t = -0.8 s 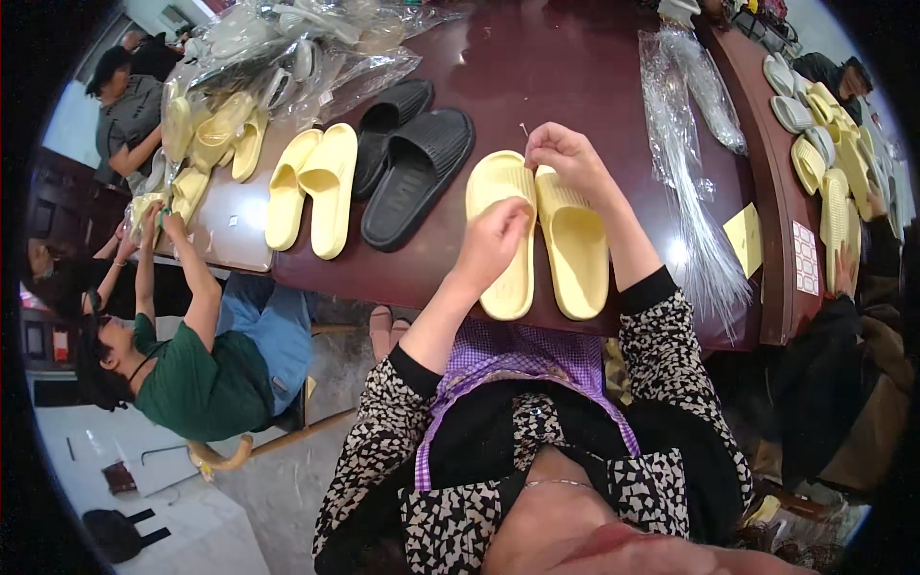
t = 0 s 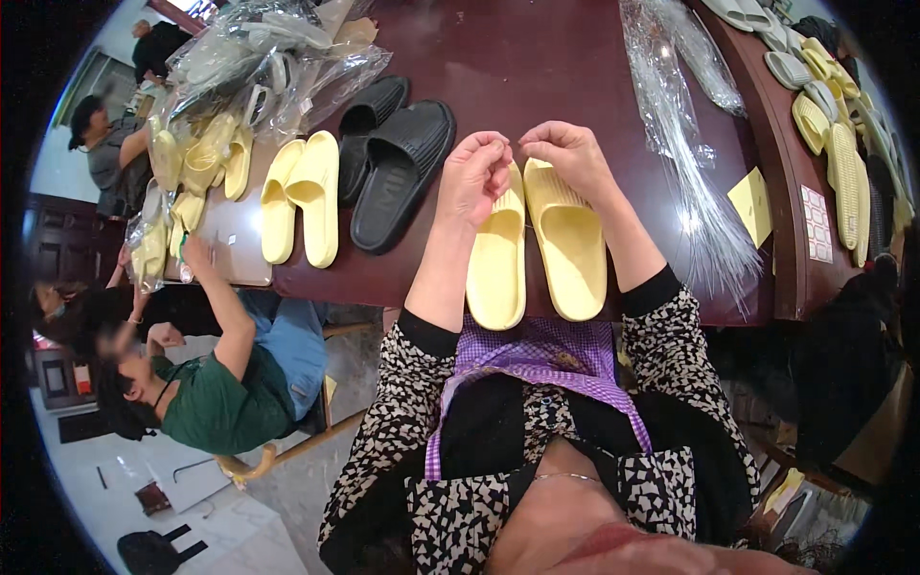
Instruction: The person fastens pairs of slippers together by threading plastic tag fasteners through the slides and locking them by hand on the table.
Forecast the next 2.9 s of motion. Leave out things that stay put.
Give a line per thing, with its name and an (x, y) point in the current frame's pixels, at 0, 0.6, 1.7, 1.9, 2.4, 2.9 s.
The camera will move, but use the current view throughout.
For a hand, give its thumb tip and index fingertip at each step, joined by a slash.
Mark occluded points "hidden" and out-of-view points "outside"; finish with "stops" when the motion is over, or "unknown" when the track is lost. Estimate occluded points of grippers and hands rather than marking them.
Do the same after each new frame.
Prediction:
pair of yellow slippers: (533, 240) (533, 240) (533, 240) (533, 240) (527, 240) (630, 191)
pair of yellow slippers: (302, 197) (302, 197) (302, 197) (302, 197) (302, 205) (429, 227)
left hand: (499, 143)/(501, 141) (507, 147)/(506, 146) (398, 169)/(387, 156) (307, 191)/(288, 190) (281, 198)/(280, 191) (408, 212)/(403, 195)
right hand: (528, 146)/(523, 142) (526, 152)/(522, 146) (584, 200)/(584, 190) (571, 240)/(575, 226) (524, 227)/(547, 231) (634, 177)/(641, 182)

